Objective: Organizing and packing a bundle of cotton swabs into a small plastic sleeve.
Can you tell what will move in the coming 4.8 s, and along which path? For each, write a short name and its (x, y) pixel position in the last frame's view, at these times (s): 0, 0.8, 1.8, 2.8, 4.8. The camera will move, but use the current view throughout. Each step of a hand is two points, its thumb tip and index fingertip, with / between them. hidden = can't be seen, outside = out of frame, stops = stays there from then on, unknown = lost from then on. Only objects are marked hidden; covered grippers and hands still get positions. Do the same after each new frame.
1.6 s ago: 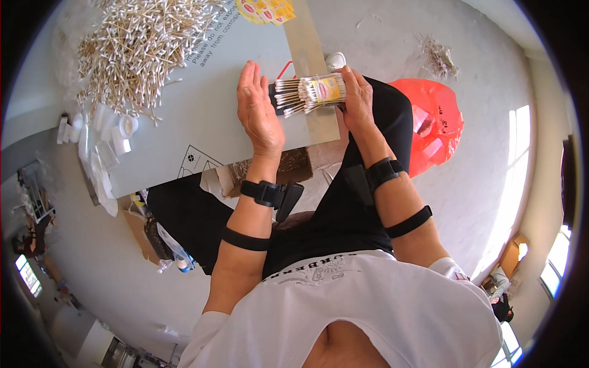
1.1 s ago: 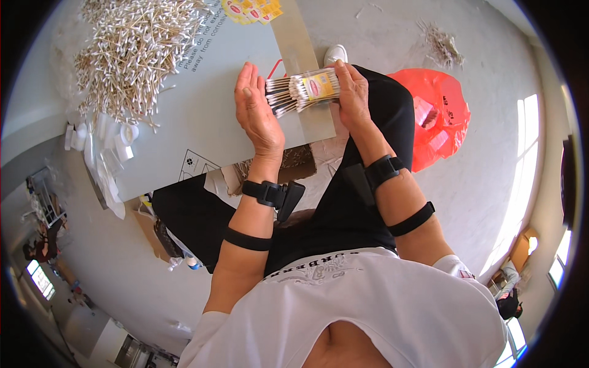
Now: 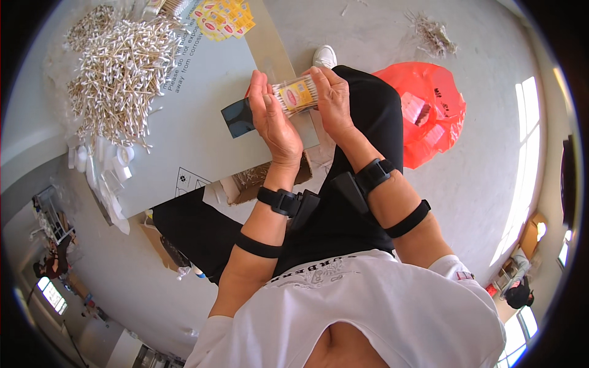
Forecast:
clear plastic sleeve with yellow label: (297, 95) (295, 95) (297, 93) (352, 85) (257, 124)
thick bundle of cotton swabs: (294, 96) (292, 96) (296, 94) (348, 87) (257, 124)
left hand: (261, 95)/(257, 72) (269, 97)/(258, 71) (245, 83)/(270, 81) (320, 89)/(330, 66) (244, 122)/(243, 122)
right hand: (315, 66)/(303, 79) (301, 108)/(290, 84) (301, 110)/(285, 83) (359, 57)/(354, 62) (267, 118)/(271, 116)

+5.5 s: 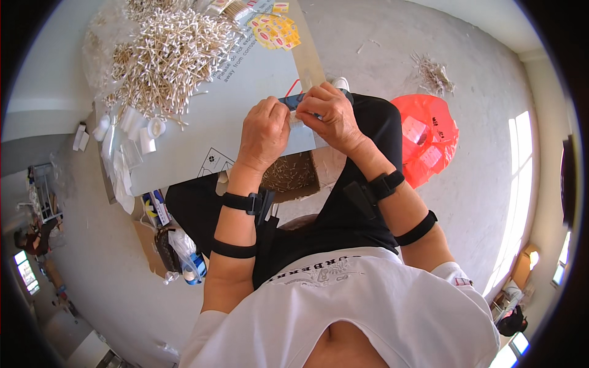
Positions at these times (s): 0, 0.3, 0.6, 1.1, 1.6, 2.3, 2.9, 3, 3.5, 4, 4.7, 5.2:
clear plastic sleeve with yellow label: (294, 118) (289, 116) (287, 116) (294, 123) (296, 120) (301, 119) (302, 123) (300, 122) (303, 129) (312, 116) (297, 125) (276, 53)
thick bundle of cotton swabs: (294, 118) (289, 116) (287, 116) hidden hidden (301, 119) (302, 124) (303, 125) (303, 129) (312, 112) (297, 125) (276, 53)
left hand: (283, 115)/(283, 116) (278, 116)/(278, 117) (269, 116)/(269, 115) (289, 122)/(282, 121) (290, 117)/(287, 118) (289, 125)/(287, 120) (300, 122)/(297, 120) (300, 122)/(297, 120) (299, 132)/(298, 121) (307, 149)/(308, 133) (312, 130)/(302, 113) (259, 123)/(256, 118)
right hand: (300, 117)/(303, 114) (301, 111)/(303, 109) (328, 107)/(328, 101) (299, 125)/(299, 119) (301, 117)/(307, 114) (315, 123)/(313, 113) (301, 124)/(303, 123) (299, 124)/(302, 123) (311, 134)/(305, 122) (310, 119)/(302, 114) (294, 135)/(290, 118) (271, 56)/(275, 59)

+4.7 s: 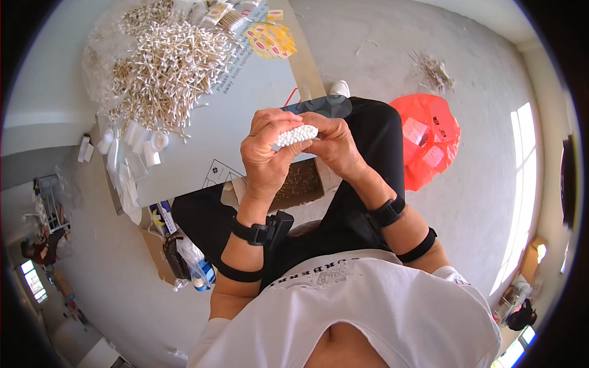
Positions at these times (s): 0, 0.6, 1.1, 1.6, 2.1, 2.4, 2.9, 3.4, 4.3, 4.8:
clear plastic sleeve with yellow label: (296, 136) (275, 63) (217, 17) stops
thick bundle of cotton swabs: (296, 136) (275, 63) (217, 17) stops
empty clear plastic sleeve: hidden (133, 166) (133, 166) (133, 166) (133, 167) (135, 169) (155, 160) (219, 151) (236, 149) (254, 147)
left hand: (311, 140)/(300, 124) (261, 133)/(258, 128) (198, 140)/(196, 139) (162, 154)/(157, 160) (151, 162)/(147, 168) (150, 167)/(149, 172) (198, 164)/(196, 165) (231, 164)/(219, 160) (163, 140)/(160, 141) (262, 143)/(261, 149)
right hand: (294, 146)/(289, 129) (269, 65)/(274, 68) (240, 45)/(241, 47) (274, 113)/(270, 111) (276, 114)/(271, 111) (276, 113)/(272, 110) (231, 129)/(225, 147) (243, 138)/(237, 135) (257, 138)/(260, 139) (272, 131)/(276, 131)

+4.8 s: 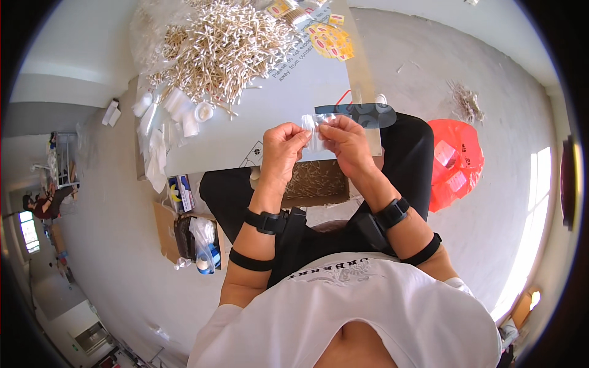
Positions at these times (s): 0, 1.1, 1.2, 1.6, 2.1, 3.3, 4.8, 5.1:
empty clear plastic sleeve: (315, 131) (398, 117) (402, 109) (401, 107) (399, 109) (371, 116) (379, 113) (379, 113)
small bunch of cotton swabs: hidden hidden hidden hidden hidden (224, 110) (294, 107) (296, 108)
left hand: (312, 132)/(309, 138) (381, 112)/(381, 111) (388, 102)/(389, 100) (381, 100)/(387, 97) (377, 100)/(380, 100) (237, 117)/(230, 112) (299, 129)/(287, 101) (305, 126)/(287, 97)
right hand: (322, 123)/(326, 124) (389, 121)/(383, 127) (394, 115)/(389, 118) (390, 113)/(384, 117) (380, 118)/(376, 121) (342, 128)/(346, 131) (314, 119)/(316, 113) (312, 123)/(313, 116)

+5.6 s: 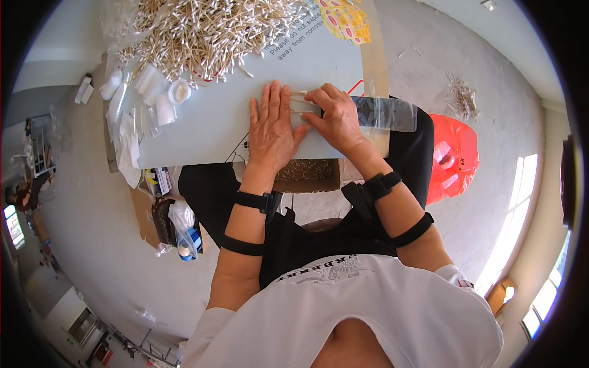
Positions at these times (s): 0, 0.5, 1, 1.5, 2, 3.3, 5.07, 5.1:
small bunch of cotton swabs: (301, 103) (303, 106) (307, 108) (293, 107) (293, 107) (298, 103) (311, 103) (313, 105)
left hand: (306, 124)/(284, 87) (309, 133)/(290, 96) (316, 131)/(294, 97) (261, 71)/(251, 43) (262, 65)/(253, 36) (275, 64)/(280, 61) (316, 118)/(297, 82) (320, 122)/(298, 85)
right hand: (308, 116)/(311, 105) (311, 114)/(313, 110) (307, 93)/(312, 86) (257, 47)/(270, 45) (304, 71)/(304, 72) (312, 93)/(314, 90) (321, 77)/(323, 71) (325, 80)/(325, 74)

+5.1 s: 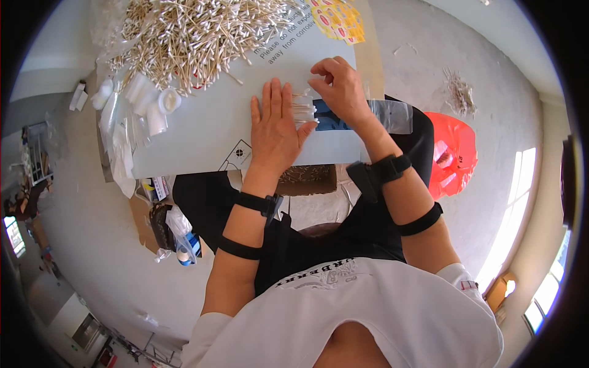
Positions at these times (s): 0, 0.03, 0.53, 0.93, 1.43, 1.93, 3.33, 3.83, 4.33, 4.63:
small bunch of cotton swabs: (303, 109) (305, 111) (312, 116) (314, 113) (315, 114) (320, 117) (326, 118) (327, 120) (328, 119) hidden
left hand: (309, 122)/(288, 86) (313, 126)/(290, 89) (291, 114)/(286, 83) (307, 120)/(287, 85) (311, 121)/(290, 85) (303, 104)/(283, 75) (322, 133)/(307, 95) stops
right hand: (313, 80)/(315, 73) (317, 83)/(317, 76) (334, 104)/(333, 92) (329, 98)/(331, 96) (317, 93)/(316, 89) (328, 102)/(329, 88) (336, 118)/(338, 118) (351, 114)/(354, 115) (348, 115)/(350, 115) (348, 130)/(352, 123)

